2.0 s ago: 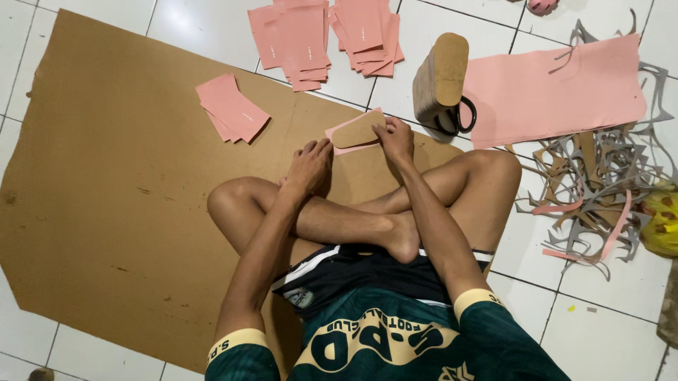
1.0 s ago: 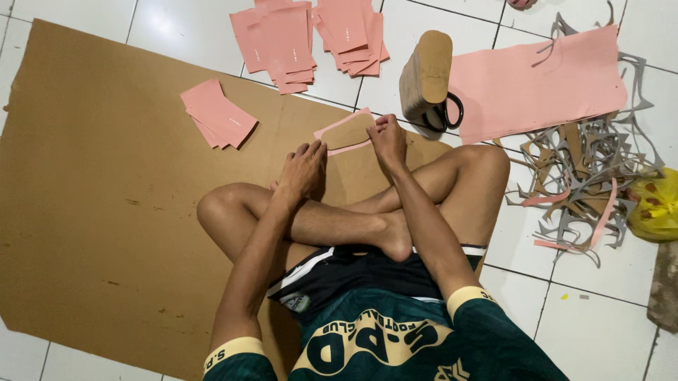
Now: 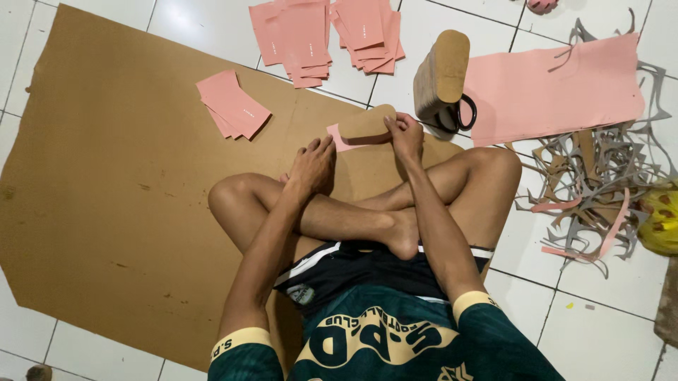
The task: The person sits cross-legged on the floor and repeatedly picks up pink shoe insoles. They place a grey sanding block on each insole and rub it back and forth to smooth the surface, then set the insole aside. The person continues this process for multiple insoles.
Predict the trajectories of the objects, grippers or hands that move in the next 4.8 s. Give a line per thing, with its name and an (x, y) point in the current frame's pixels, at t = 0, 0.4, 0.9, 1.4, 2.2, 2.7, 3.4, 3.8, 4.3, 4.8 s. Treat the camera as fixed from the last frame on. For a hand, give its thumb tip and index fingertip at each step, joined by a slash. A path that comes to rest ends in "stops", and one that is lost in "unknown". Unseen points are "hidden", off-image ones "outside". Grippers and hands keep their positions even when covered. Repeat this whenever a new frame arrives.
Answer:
pink insole cover sheet: (352, 135) (357, 130) (357, 126) (356, 125) (357, 126) (357, 121) (354, 130) (354, 131) (358, 136) (360, 89)
tan and grey insole: (367, 123) (359, 129) (358, 125) (358, 124) (360, 125) (359, 121) (356, 130) (356, 132) (355, 129) hidden
left hand: (329, 160)/(332, 142) (328, 157)/(330, 139) (329, 158)/(331, 142) (325, 157)/(331, 139) (331, 155)/(335, 135) (330, 152)/(334, 131) (336, 150)/(344, 124) (345, 141)/(339, 112) (346, 151)/(338, 128) (346, 126)/(350, 124)
right hand: (384, 115)/(387, 112) (376, 118)/(379, 117) (377, 120)/(381, 119) (376, 119)/(381, 119) (377, 118)/(385, 116) (376, 115)/(394, 106) (371, 130)/(383, 121) (359, 135)/(376, 118) (375, 112)/(383, 108) (378, 76)/(383, 66)

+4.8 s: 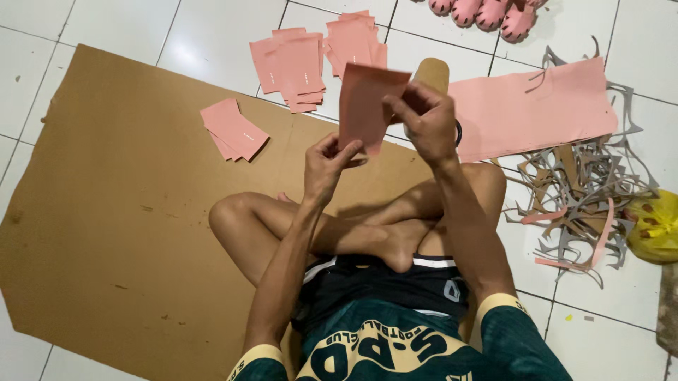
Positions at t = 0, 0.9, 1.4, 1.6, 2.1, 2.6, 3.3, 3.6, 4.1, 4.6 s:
pink insole cover sheet: (369, 106) outside (351, 44) (365, 39) (366, 27) (373, 41) (374, 54) (373, 45) (369, 54) (345, 156)
left hand: (355, 142)/(358, 140) (294, 66)/(305, 80) (333, 107)/(339, 113) (336, 113)/(345, 114) (338, 115)/(343, 117) (346, 115)/(350, 115) (352, 132)/(353, 130) (348, 124)/(350, 121) (341, 135)/(342, 130) (323, 171)/(303, 153)
right hand: (386, 93)/(390, 84) outside (361, 55)/(368, 29) (372, 43)/(374, 32) (374, 39)/(374, 31) (380, 43)/(380, 18) (386, 64)/(384, 35) (388, 48)/(385, 23) (362, 97)/(372, 66) (367, 130)/(381, 115)

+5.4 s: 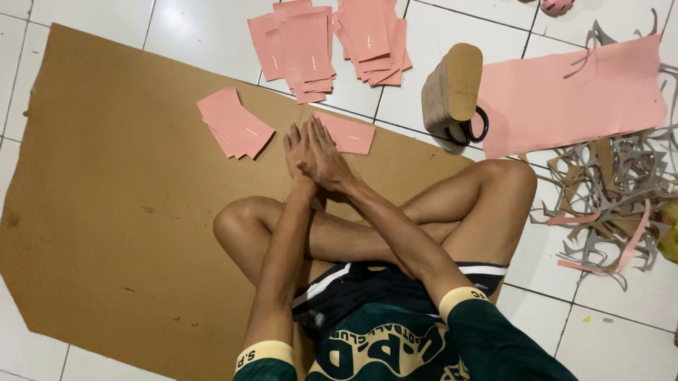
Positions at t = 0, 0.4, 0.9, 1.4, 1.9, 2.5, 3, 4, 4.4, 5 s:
pink insole cover sheet: (341, 133) (336, 132) (326, 140) (339, 139) (343, 142) (344, 137) (343, 142) (358, 137) (346, 136) (342, 141)
left hand: (330, 143)/(314, 117) (326, 152)/(318, 119) (326, 151)/(303, 122) (331, 160)/(326, 141) (341, 202)/(333, 162) (344, 203)/(334, 163) (350, 208)/(337, 166) (337, 173)/(322, 157) (333, 172)/(335, 170) (335, 171)/(337, 162)
right hand: (294, 162)/(311, 116) (299, 160)/(311, 117) (337, 163)/(363, 125) (355, 168)/(355, 155) (333, 194)/(338, 157) (320, 161)/(333, 126) (347, 142)/(359, 110) (374, 113)/(376, 108) (357, 125)/(360, 107) (346, 132)/(353, 115)

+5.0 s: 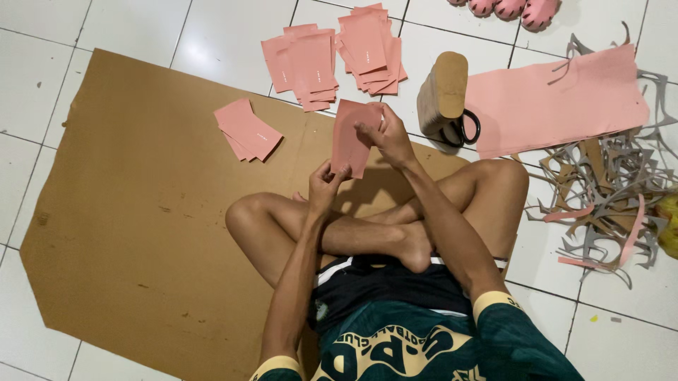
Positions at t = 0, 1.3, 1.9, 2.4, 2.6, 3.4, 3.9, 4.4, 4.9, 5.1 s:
pink insole cover sheet: (354, 138) (366, 151) (370, 149) (363, 162) (362, 159) (364, 159) (368, 152) (369, 152) (359, 149) (362, 150)
left hand: (347, 166)/(349, 160) (342, 165)/(343, 164) (343, 168)/(348, 162) (347, 169)/(349, 167) (345, 169)/(344, 160) (342, 163)/(346, 166) (366, 178)/(347, 152) (364, 177)/(348, 153) (358, 173)/(339, 154) (359, 174)/(341, 155)
right hand: (357, 128)/(363, 115) (363, 151)/(366, 136) (367, 150)/(367, 132) (363, 161)/(359, 141) (363, 158)/(359, 139) (367, 153)/(362, 138) (372, 148)/(370, 135) (369, 151)/(369, 154) (366, 155)/(367, 155) (358, 162)/(357, 165)

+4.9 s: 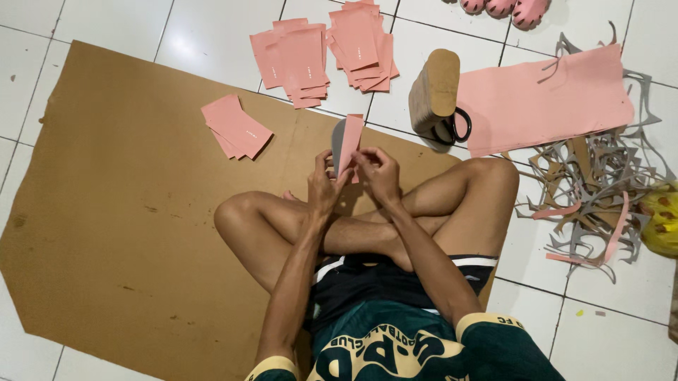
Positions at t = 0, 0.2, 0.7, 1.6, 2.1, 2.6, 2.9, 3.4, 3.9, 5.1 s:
pink insole cover sheet: (351, 146) (354, 147) (353, 147) (364, 157) (364, 176) (344, 133) (347, 128) (327, 151) (315, 162) (255, 130)
tan and grey insole: (339, 144) (342, 145) (341, 145) (354, 151) hidden hidden hidden hidden hidden hidden
left hand: (350, 170)/(331, 151) (351, 171)/(333, 152) (348, 170)/(333, 152) (354, 176)/(341, 159) (357, 188)/(356, 178) (349, 193)/(339, 156) (358, 192)/(341, 154) (340, 226)/(315, 175) (344, 211)/(304, 176) (312, 150)/(304, 145)
right hand: (358, 152)/(359, 152) (350, 159)/(349, 162) (354, 162)/(350, 157) (381, 141)/(376, 142) (373, 156)/(387, 137) (330, 188)/(332, 154) (324, 162)/(329, 128) (298, 177)/(306, 139) (307, 142)/(318, 122) (453, 97)/(483, 72)

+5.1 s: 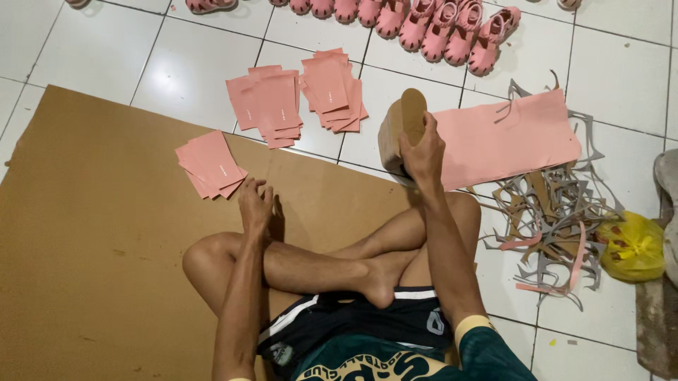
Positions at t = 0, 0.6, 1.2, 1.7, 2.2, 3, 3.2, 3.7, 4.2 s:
tan insole: (413, 115) (357, 182) (358, 188) (354, 189) (358, 185) (373, 178) (376, 176) (363, 184) (373, 186)
pink insole cover sheet: (278, 103) (278, 103) (278, 103) (278, 111) (269, 124) (353, 189) stops
pink insole cover sheet: hidden hidden hidden hidden hidden (348, 163) (351, 160) (327, 149) (287, 113)
left hand: (270, 184)/(263, 178) (328, 126)/(322, 113) (321, 106)/(302, 95) (301, 117)/(276, 105) (285, 156)/(283, 148) (344, 170)/(349, 143) (350, 161)/(357, 139) (327, 153)/(326, 143) (285, 116)/(271, 111)
right hand: (401, 133)/(426, 110) (357, 184)/(355, 177) (358, 191)/(357, 183) (356, 191)/(355, 185) (359, 184)/(356, 180) (360, 177)/(365, 162) (362, 175)/(368, 162) (355, 191)/(360, 173) (365, 177)/(360, 175)

